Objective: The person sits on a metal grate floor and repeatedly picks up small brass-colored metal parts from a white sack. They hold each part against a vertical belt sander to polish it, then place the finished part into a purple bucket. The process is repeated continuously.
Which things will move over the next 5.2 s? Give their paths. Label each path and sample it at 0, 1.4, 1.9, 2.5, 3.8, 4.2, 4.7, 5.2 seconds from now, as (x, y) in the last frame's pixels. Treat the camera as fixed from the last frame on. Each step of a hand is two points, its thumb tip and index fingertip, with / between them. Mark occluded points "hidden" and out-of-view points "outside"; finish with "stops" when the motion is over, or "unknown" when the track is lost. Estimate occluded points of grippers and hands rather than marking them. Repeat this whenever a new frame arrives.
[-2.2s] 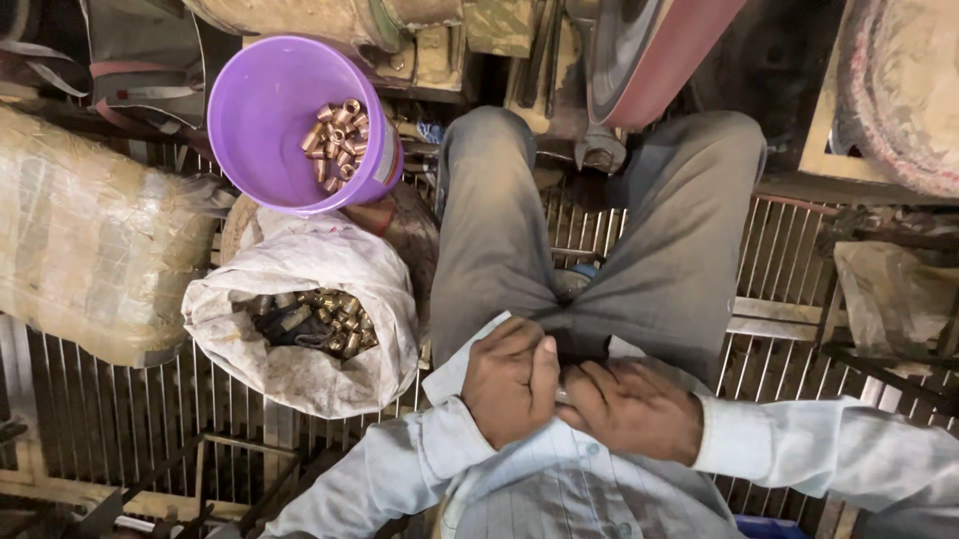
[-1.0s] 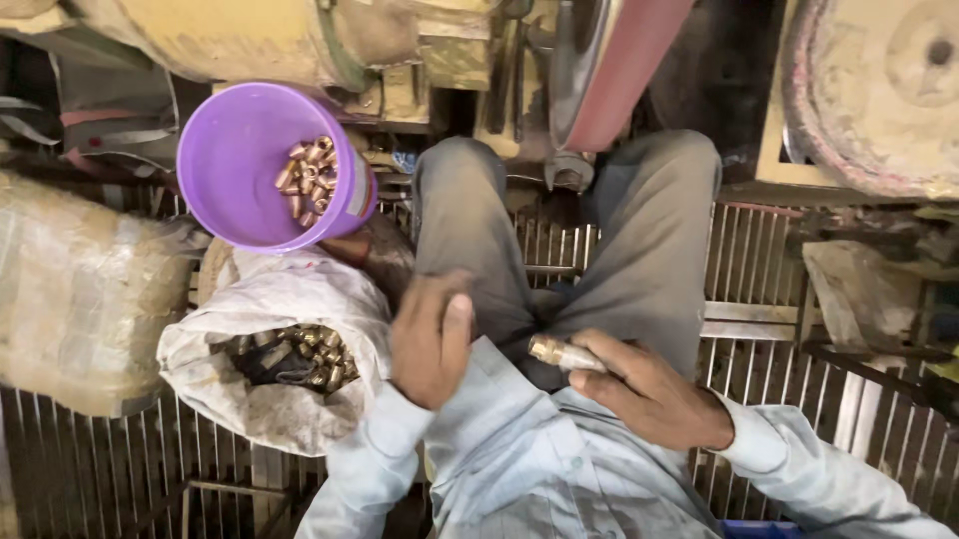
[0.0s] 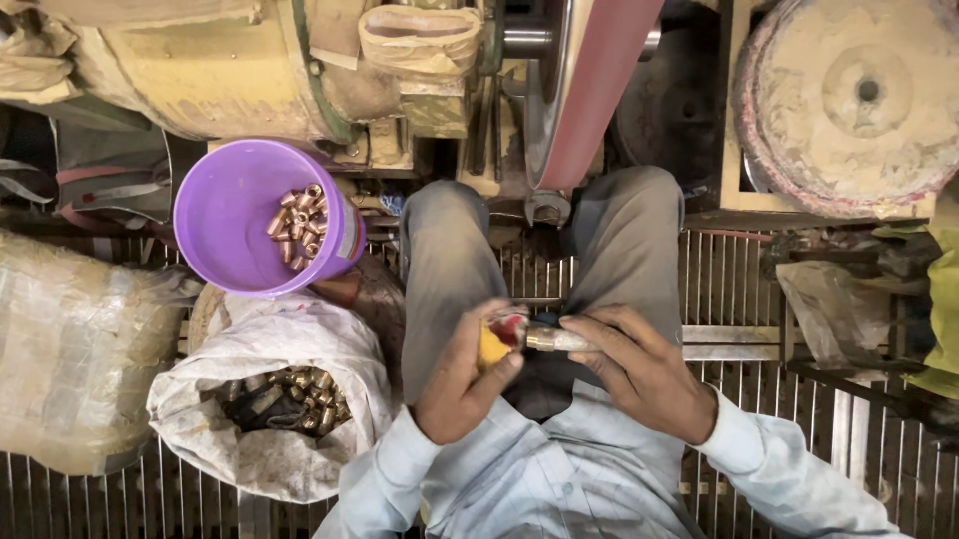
white taped holder stick: (574, 341) (580, 207) (577, 203) (579, 202) (567, 204) (573, 202) (589, 246) (581, 203)
small brass fitting: (539, 338) (552, 206) (549, 203) (551, 202) (546, 203) (550, 201) (560, 244) (552, 200)
red and yellow cloth pad: (502, 337) (542, 232) (543, 227) (544, 226) (542, 226) (545, 225) (544, 260) (542, 225)
left hand: (512, 354)/(498, 302) (547, 214)/(559, 213) (545, 207)/(556, 212) (546, 205)/(558, 211) (542, 205)/(553, 209) (549, 206)/(556, 206) (552, 254)/(558, 231) (545, 210)/(555, 212)
right hand: (582, 358)/(568, 320) (584, 214)/(582, 197) (580, 206)/(576, 194) (579, 205)/(576, 194) (573, 200)/(577, 218) (580, 189)/(584, 217) (594, 256)/(589, 231) (584, 214)/(584, 193)

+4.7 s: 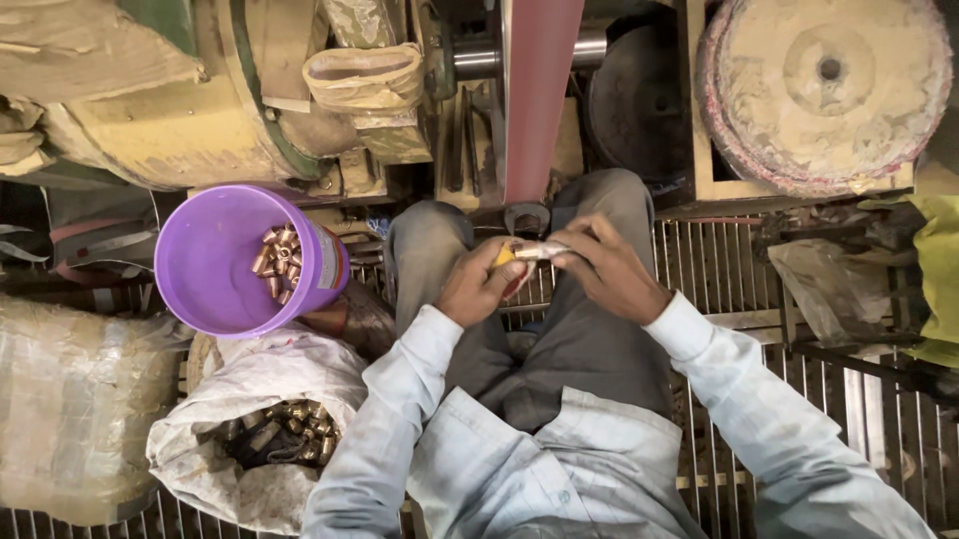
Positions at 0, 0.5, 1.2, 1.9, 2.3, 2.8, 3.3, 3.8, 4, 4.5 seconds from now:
white taped holder stick: (554, 250) (546, 208) (536, 205) (537, 207) (539, 207) (547, 226) (547, 213) (538, 202) (537, 203) (530, 208)
small brass fitting: (526, 252) (519, 208) (513, 208) (513, 208) (513, 210) (520, 228) (521, 216) (513, 205) stops
red and yellow cloth pad: (512, 268) (514, 234) (513, 231) (512, 232) (512, 233) (511, 245) (514, 238) stops
left hand: (519, 262)/(524, 238) (514, 218)/(526, 219) (512, 213)/(521, 219) (511, 215)/(521, 217) (511, 214)/(520, 216) (515, 240)/(519, 223) (516, 226)/(523, 217) (513, 215)/(524, 214) stops
right hand: (560, 260)/(553, 236) (550, 218)/(547, 198) (547, 201)/(548, 200) (546, 190)/(547, 220) (547, 194)/(552, 221) (556, 209)/(559, 227) (553, 221)/(549, 200) (543, 207)/(540, 190) (544, 208)/(541, 195) (541, 202)/(547, 210)

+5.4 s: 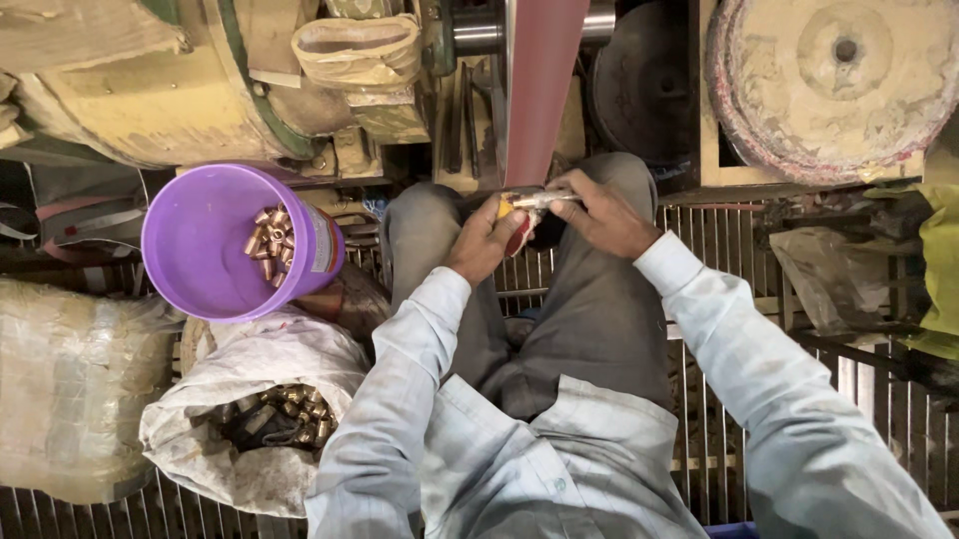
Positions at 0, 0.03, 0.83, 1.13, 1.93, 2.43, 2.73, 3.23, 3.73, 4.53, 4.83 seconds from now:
white taped holder stick: (557, 196) (557, 198) (537, 197) (551, 194) (547, 210) (470, 331) (396, 348) (440, 333) (510, 446) (417, 449) (449, 434)
small brass fitting: (524, 201) (522, 201) (515, 197) (517, 196) (518, 209) (438, 287) (380, 343) (200, 275) hidden hidden hidden
red and yellow cloth pad: (515, 225) (513, 225) (512, 222) (512, 221) (513, 234) (424, 327) (358, 343) hidden hidden hidden (296, 448)
left hand: (518, 211)/(527, 203) (518, 212)/(526, 203) (515, 206)/(524, 206) (514, 207)/(524, 205) (515, 219)/(522, 210) (451, 308)/(454, 316) (371, 317)/(388, 339) (146, 270)/(181, 275) (208, 364)/(229, 366) (330, 398)/(315, 385) (278, 420)/(274, 398)
right hand: (555, 202)/(554, 194) (554, 206)/(553, 189) (546, 186)/(551, 211) (548, 208)/(552, 188) (551, 189)/(567, 228) (473, 347)/(475, 341) (398, 363)/(415, 349) (440, 346)/(443, 340) (485, 463)/(465, 429) (427, 469)/(411, 428) (454, 436)/(441, 412)

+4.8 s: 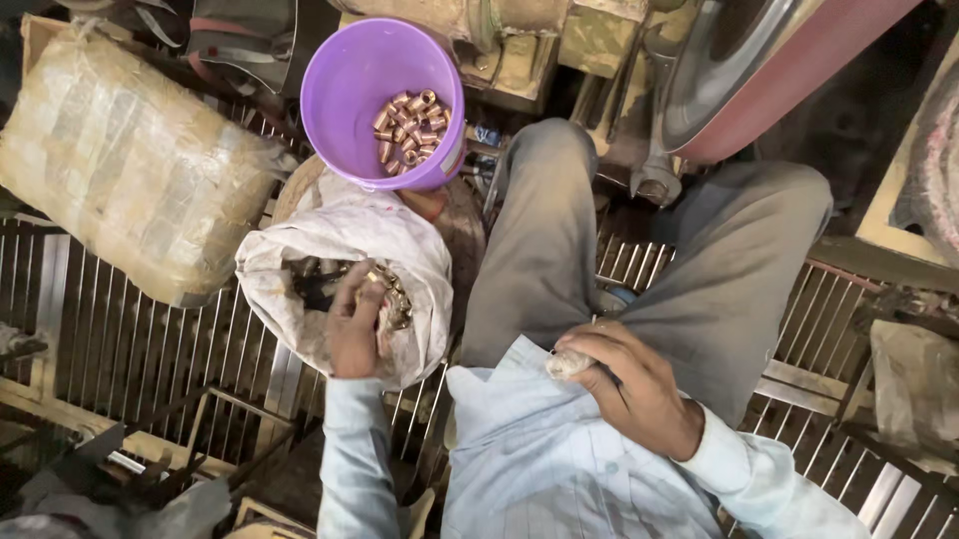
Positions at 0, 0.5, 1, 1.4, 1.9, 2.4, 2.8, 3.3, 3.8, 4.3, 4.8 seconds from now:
white taped holder stick: (569, 362) (602, 336) (617, 326) (615, 330) (621, 332) (610, 322) (606, 335) (601, 332) (598, 322) (695, 336) (659, 358)
small brass fitting: (376, 279) (560, 312) (583, 314) (586, 320) (593, 319) (583, 309) hidden hidden hidden (656, 317) (628, 345)
red and yellow cloth pad: (384, 322) (541, 361) (567, 353) (570, 346) (580, 344) (574, 344) (587, 347) (580, 334) (574, 321) (567, 308) (636, 292)
left hand: (379, 290)/(378, 268) (541, 323)/(558, 299) (584, 335)/(588, 299) (592, 333)/(593, 304) (588, 328)/(602, 307) (567, 303)/(592, 297) (596, 293)/(591, 319) (594, 294)/(581, 318) (596, 286)/(583, 307) (572, 276)/(577, 268) (602, 262)/(634, 267)
right hand: (571, 367)/(571, 339) (609, 347)/(615, 310) (621, 348)/(628, 305) (634, 360)/(631, 312) (622, 356)/(627, 317) (614, 347)/(620, 311) (605, 352)/(623, 328) (599, 342)/(608, 333) (605, 320)/(603, 340) (680, 352)/(679, 328) (649, 377)/(666, 350)

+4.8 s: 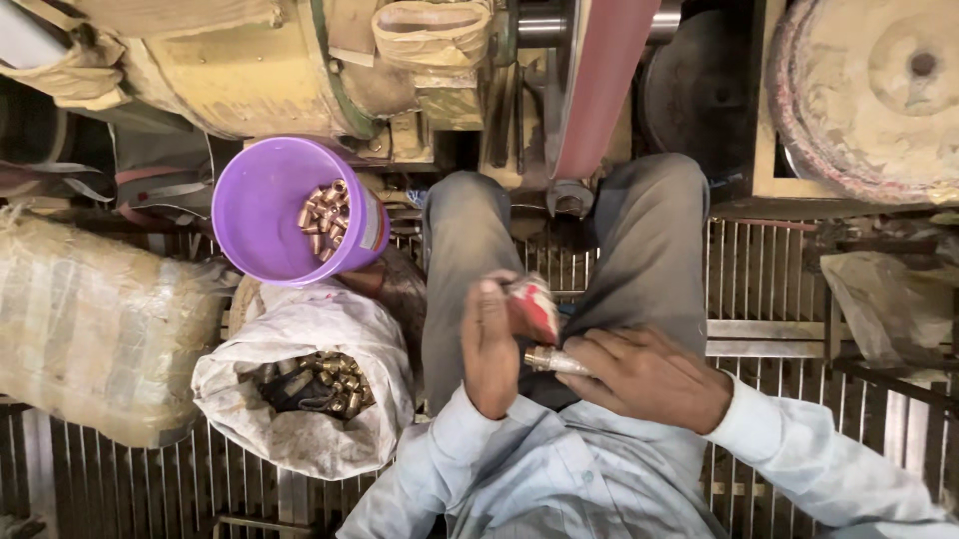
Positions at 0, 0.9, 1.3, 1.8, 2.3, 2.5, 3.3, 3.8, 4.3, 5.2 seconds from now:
white taped holder stick: (568, 362) (585, 456) (593, 487) (589, 389) (606, 340) (591, 337) (605, 276) (601, 208) (599, 194) (595, 195)
small brass fitting: (538, 358) hidden hidden (552, 385) (576, 332) (566, 330) (574, 271) (575, 208) (571, 195) (572, 195)
red and yellow cloth pad: (530, 308) (571, 396) (587, 421) (480, 315) (513, 323) (532, 329) (566, 296) (568, 233) (569, 219) (569, 218)
left hand: (490, 292)/(524, 286) (573, 385)/(572, 372) (587, 410)/(585, 402) (478, 320)/(480, 290) (506, 325)/(499, 302) (531, 328)/(526, 298) (563, 280)/(581, 258) (567, 218)/(572, 208) (567, 200)/(573, 199) (566, 200)/(572, 202)
right hand: (564, 383)/(573, 353) (577, 481)/(572, 442) (577, 511)/(571, 482) (583, 406)/(576, 389) (615, 344)/(600, 362) (601, 340)/(591, 362) (608, 288)/(601, 272) (608, 214)/(603, 197) (605, 196)/(603, 186) (602, 193)/(599, 184)

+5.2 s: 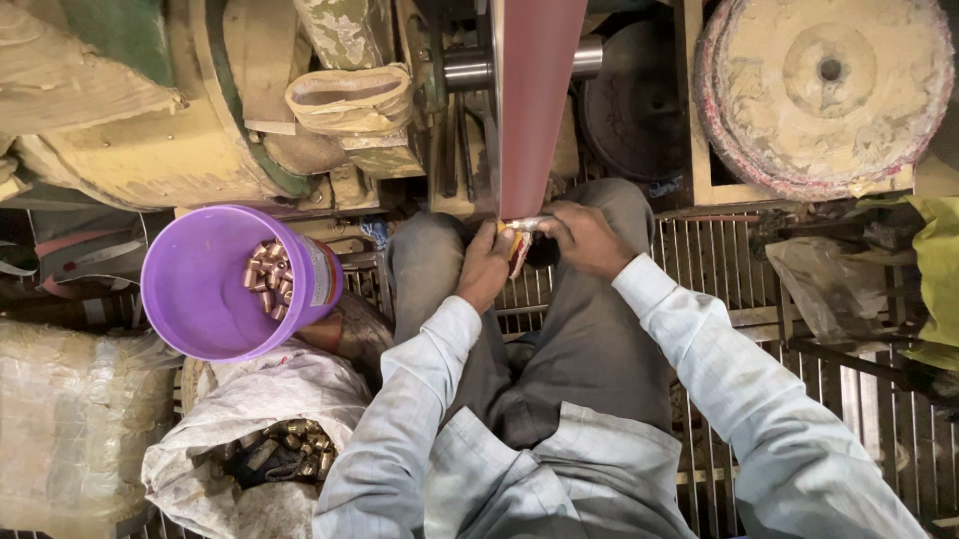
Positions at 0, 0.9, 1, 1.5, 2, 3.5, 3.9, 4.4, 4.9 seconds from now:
white taped holder stick: (536, 223) (534, 224) (532, 223) (536, 225) (544, 239) (531, 223) (531, 223) (538, 223) (558, 273)
small brass fitting: (514, 225) (510, 225) (509, 225) (512, 227) (518, 238) (508, 224) (508, 224) (511, 225) (525, 274)
red and yellow cloth pad: (515, 247) (513, 247) (512, 247) (514, 249) (517, 260) (513, 247) (514, 247) (514, 247) (510, 278)
left hand: (509, 230)/(516, 230) (506, 230)/(510, 224) (505, 230)/(512, 226) (507, 231)/(508, 226) (511, 246)/(516, 228) (505, 229)/(512, 227) (505, 229)/(513, 229) (508, 229)/(516, 227) (513, 285)/(521, 259)
right hand: (543, 221)/(539, 212) (541, 222)/(538, 214) (539, 219)/(539, 217) (539, 211)/(542, 239) (548, 248)/(546, 227) (541, 212)/(542, 236) (541, 210)/(543, 239) (539, 203)/(546, 234) (563, 286)/(562, 256)

